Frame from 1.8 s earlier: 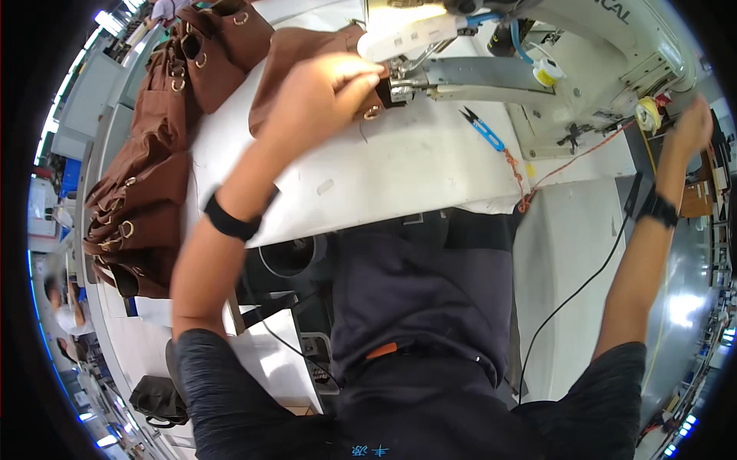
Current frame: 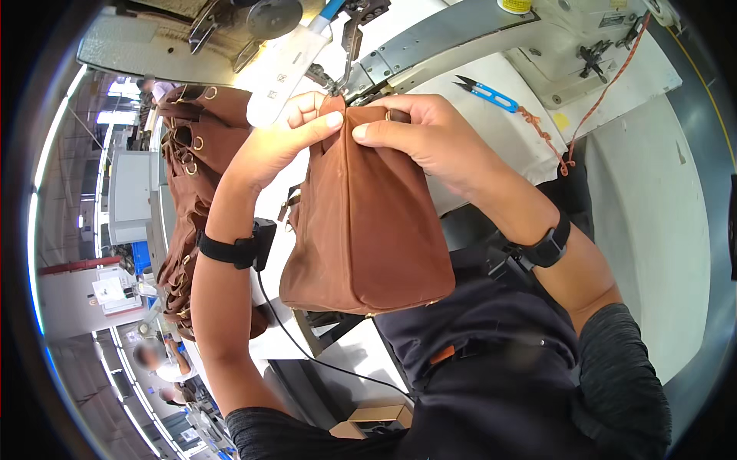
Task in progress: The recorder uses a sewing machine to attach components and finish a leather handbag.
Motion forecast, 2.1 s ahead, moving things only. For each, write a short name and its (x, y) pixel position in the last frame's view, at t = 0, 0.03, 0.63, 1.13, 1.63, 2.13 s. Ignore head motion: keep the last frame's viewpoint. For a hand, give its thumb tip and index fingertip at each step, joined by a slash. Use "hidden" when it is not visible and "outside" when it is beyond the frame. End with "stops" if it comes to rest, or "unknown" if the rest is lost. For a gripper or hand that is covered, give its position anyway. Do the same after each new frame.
brown leather handbag: (364, 213) (363, 213) (364, 207) (370, 203) (371, 201) (397, 195)
left hand: (344, 117)/(345, 114) (344, 117)/(346, 114) (347, 115)/(349, 117) (352, 102)/(348, 111) (351, 108)/(345, 73) (354, 104)/(349, 92)
right hand: (361, 133)/(350, 127) (361, 132)/(350, 126) (369, 122)/(353, 109) (367, 105)/(364, 100) (359, 98)/(354, 94) (363, 81)/(387, 63)

